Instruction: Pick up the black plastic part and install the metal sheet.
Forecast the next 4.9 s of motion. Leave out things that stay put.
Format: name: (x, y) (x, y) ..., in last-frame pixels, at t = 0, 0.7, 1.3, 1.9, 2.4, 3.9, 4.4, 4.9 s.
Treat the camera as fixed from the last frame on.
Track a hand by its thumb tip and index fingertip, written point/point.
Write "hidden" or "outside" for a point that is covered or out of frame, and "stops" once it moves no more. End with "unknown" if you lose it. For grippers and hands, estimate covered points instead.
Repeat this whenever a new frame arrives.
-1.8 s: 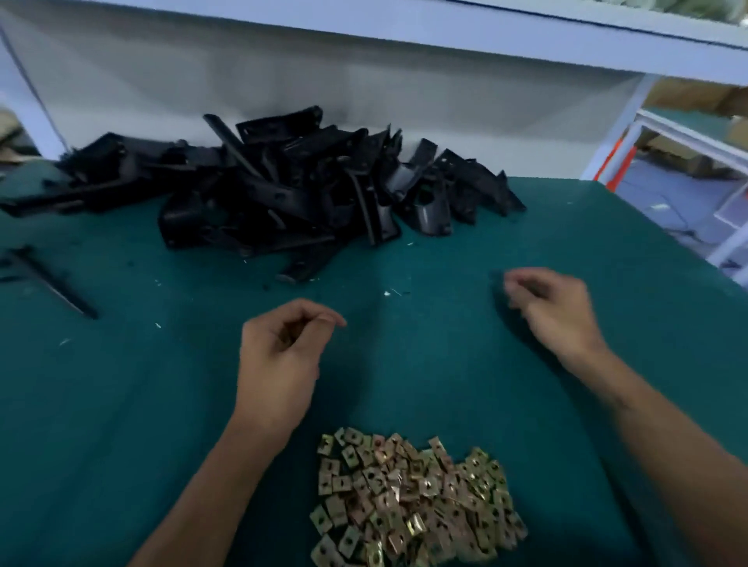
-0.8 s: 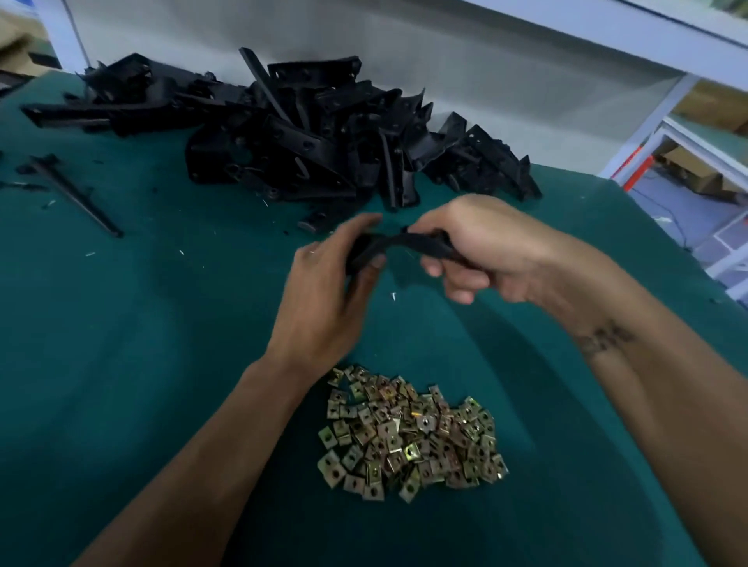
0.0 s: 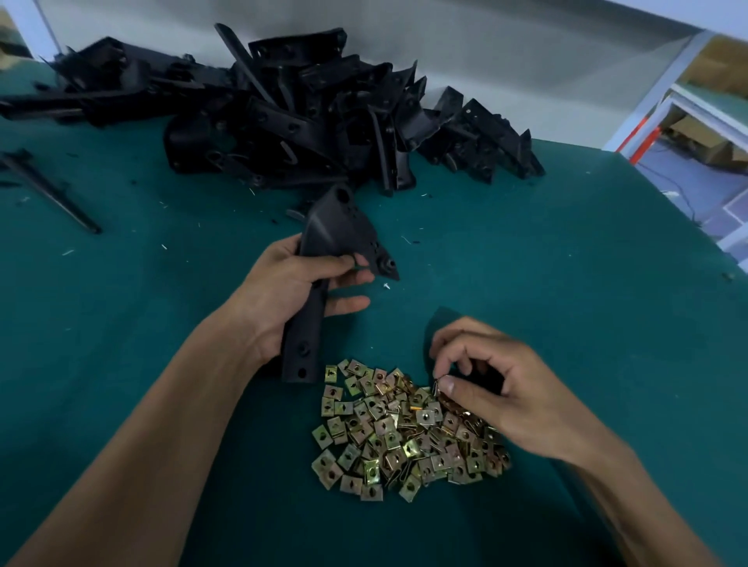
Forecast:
black angled plastic bracket: (324, 255) (341, 273) (344, 268) (347, 268) (349, 269) (348, 269) (351, 269) (345, 266)
small brass metal clip: (437, 387) (439, 249) (400, 275) (402, 278) (412, 269) (414, 281) (410, 288) (408, 283)
left hand: (355, 261)/(361, 252) (372, 282)/(380, 284) (378, 266)/(378, 281) (379, 271)/(367, 284) (381, 276)/(371, 289) (381, 275)/(362, 286) stops
right hand: (441, 389)/(441, 385) (440, 251)/(440, 245) (401, 279)/(390, 264) (400, 287)/(397, 267) (417, 273)/(413, 258) (427, 283)/(416, 249) (419, 286)/(415, 258) (420, 282)/(425, 269)

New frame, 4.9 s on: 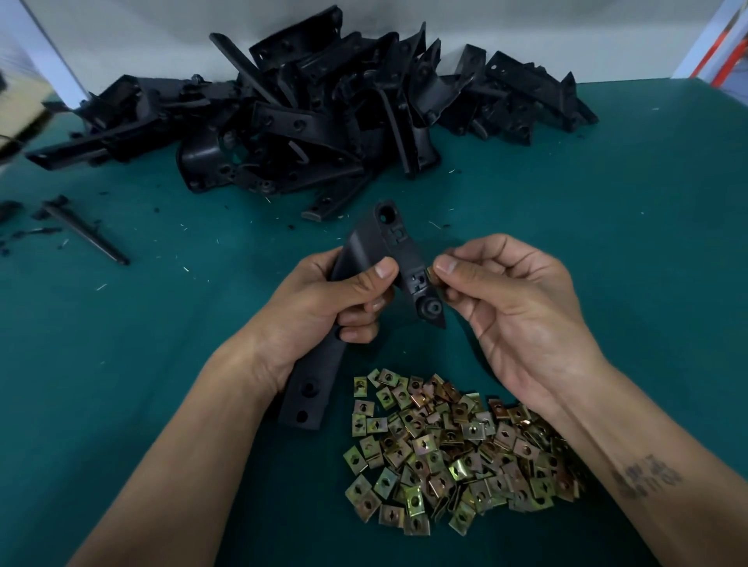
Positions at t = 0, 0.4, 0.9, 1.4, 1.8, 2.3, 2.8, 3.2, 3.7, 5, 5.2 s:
black angled plastic bracket: (354, 265) (352, 264) (348, 261) (346, 257) (354, 264) (356, 266) (346, 270) (346, 269) (365, 279) (370, 284) (370, 284)
small brass metal clip: (432, 275) (428, 276) (417, 274) (422, 263) (429, 277) (424, 280) (411, 270) (413, 271) (430, 304) (434, 316) (434, 316)
small brass metal clip: hidden hidden hidden hidden hidden hidden hidden (434, 343) (445, 268) (432, 254) (434, 257)
left hand: (396, 270)/(383, 287) (395, 271)/(384, 286) (390, 267)/(376, 282) (389, 257)/(374, 277) (398, 271)/(377, 292) (402, 268)/(379, 293) (373, 240)/(368, 264) (371, 236)/(374, 253) (404, 294)/(403, 301) (414, 291)/(400, 312) (416, 290)/(400, 313)
right hand: (446, 272)/(452, 256) (441, 278)/(449, 259) (426, 275)/(446, 271) (386, 304)/(430, 302) (398, 285)/(435, 295) (407, 286)/(429, 292) (421, 395)/(404, 373) (438, 343)/(428, 339) (452, 275)/(432, 257) (443, 260)/(452, 247) (444, 260)/(453, 250)

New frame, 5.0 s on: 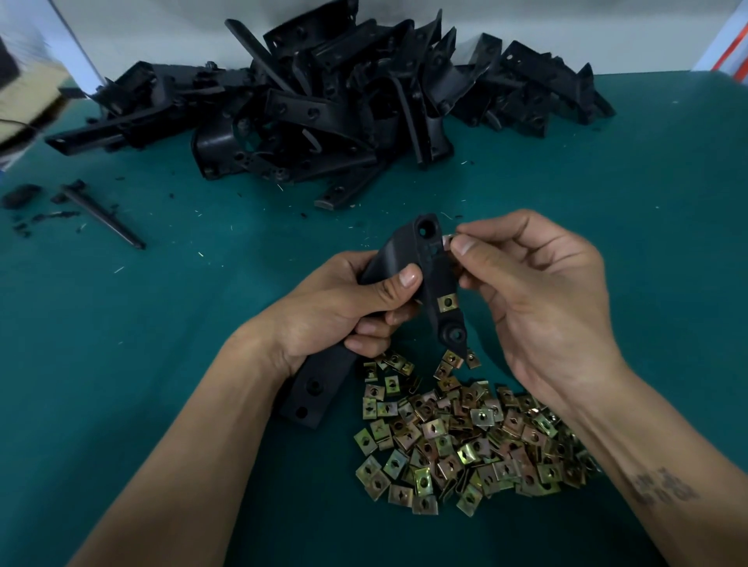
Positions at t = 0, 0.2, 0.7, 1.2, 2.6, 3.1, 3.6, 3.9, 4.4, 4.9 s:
black angled plastic bracket: (385, 270) (385, 270) (375, 264) (392, 270) outside hidden hidden hidden hidden hidden
black angled plastic bracket: (422, 119) (422, 119) (422, 119) (422, 119) (422, 119) (422, 119) (422, 119) (415, 114) (383, 75) (342, 257)
small brass metal clip: (448, 303) (447, 303) (435, 295) hidden hidden hidden hidden hidden hidden hidden
small brass metal clip: (448, 242) (449, 245) (425, 238) (453, 249) hidden hidden hidden hidden hidden hidden
left hand: (429, 278)/(414, 299) (430, 277)/(414, 300) (411, 272)/(413, 294) (421, 290)/(412, 302) unknown
right hand: (458, 248)/(467, 236) (459, 248)/(468, 238) (472, 251)/(447, 238) (419, 279)/(453, 274) outside unknown

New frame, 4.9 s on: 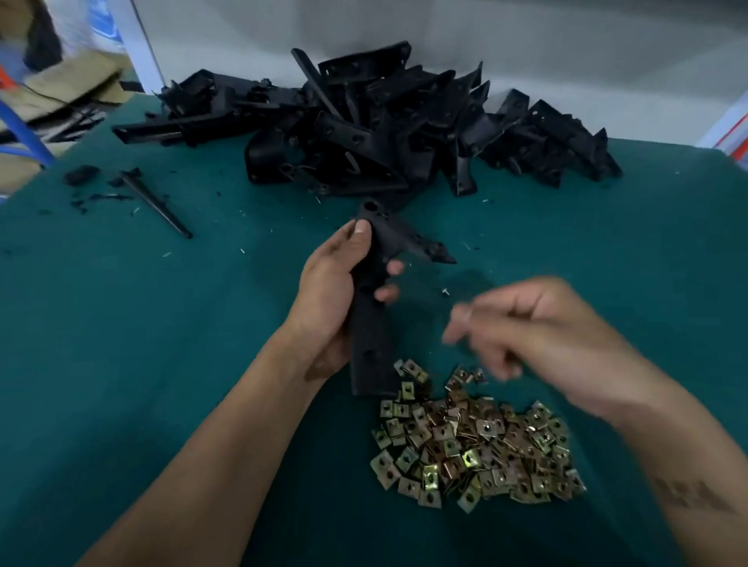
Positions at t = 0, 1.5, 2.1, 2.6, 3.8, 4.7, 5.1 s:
black angled plastic bracket: (370, 269) (392, 291) (392, 287) (393, 287) (390, 293) (399, 298) (399, 301)
small brass metal clip: hidden (474, 297) (468, 297) (466, 298) (454, 306) (459, 320) (460, 324)
small brass metal clip: hidden hidden hidden hidden (466, 357) (484, 305) (492, 282)
left hand: (372, 226)/(379, 244) (448, 303)/(436, 287) (449, 299)/(436, 279) (447, 295)/(434, 285) (421, 262)/(432, 287) (429, 272)/(437, 300) (432, 274)/(441, 296)
right hand: (449, 311)/(448, 339) (470, 309)/(469, 289) (472, 301)/(467, 292) (470, 299)/(477, 300) (463, 369)/(470, 358) (484, 315)/(479, 292) (494, 294)/(486, 279)

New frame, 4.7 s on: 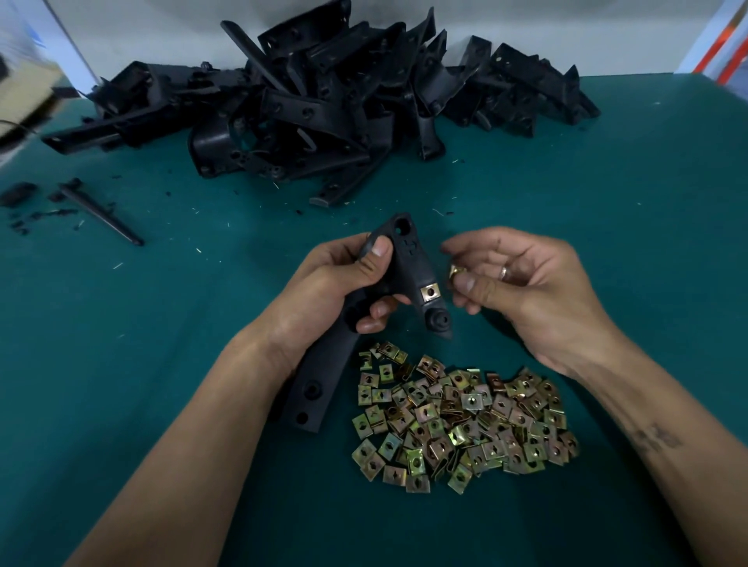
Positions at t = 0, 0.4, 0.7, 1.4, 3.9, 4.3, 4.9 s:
black angled plastic bracket: (369, 278) (371, 282) (372, 283) (378, 279) outside hidden hidden
black angled plastic bracket: (427, 126) (427, 126) (427, 126) (427, 126) (427, 126) (427, 126) (435, 105)
small brass metal clip: (430, 292) (433, 297) (433, 299) (441, 307) hidden hidden hidden
small brass metal clip: (456, 272) (459, 247) (450, 265) (440, 256) hidden hidden hidden
left hand: (390, 245)/(404, 275) (394, 248)/(410, 270) (395, 250)/(410, 268) (408, 271)/(417, 277) outside (402, 244)/(426, 241) (360, 215)/(377, 232)
right hand: (456, 284)/(449, 259) (463, 259)/(452, 245) (457, 263)/(450, 248) (452, 259)/(452, 243) outside outside (435, 138)/(452, 150)

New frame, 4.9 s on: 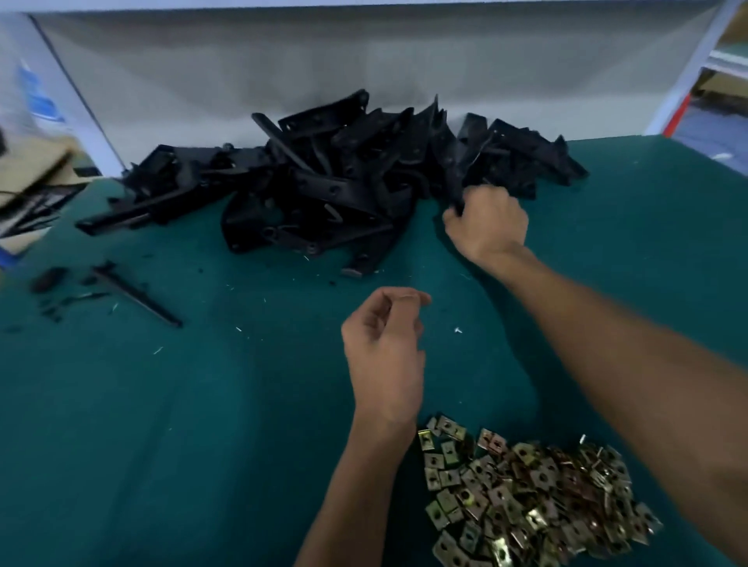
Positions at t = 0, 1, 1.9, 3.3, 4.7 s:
black angled plastic bracket: (449, 178) (451, 315) (424, 322) (444, 321) (430, 319)
small copper-toned metal clip: hidden hidden (514, 316) (504, 326) (493, 327)
left hand: (411, 294)/(427, 309) (483, 312)/(448, 335) (452, 303)/(434, 333) (473, 318)/(461, 329) (458, 309)/(442, 332)
right hand: (451, 206)/(467, 215) (496, 345)/(486, 345) (516, 335)/(505, 315) (503, 330)/(509, 318) (498, 337)/(497, 314)

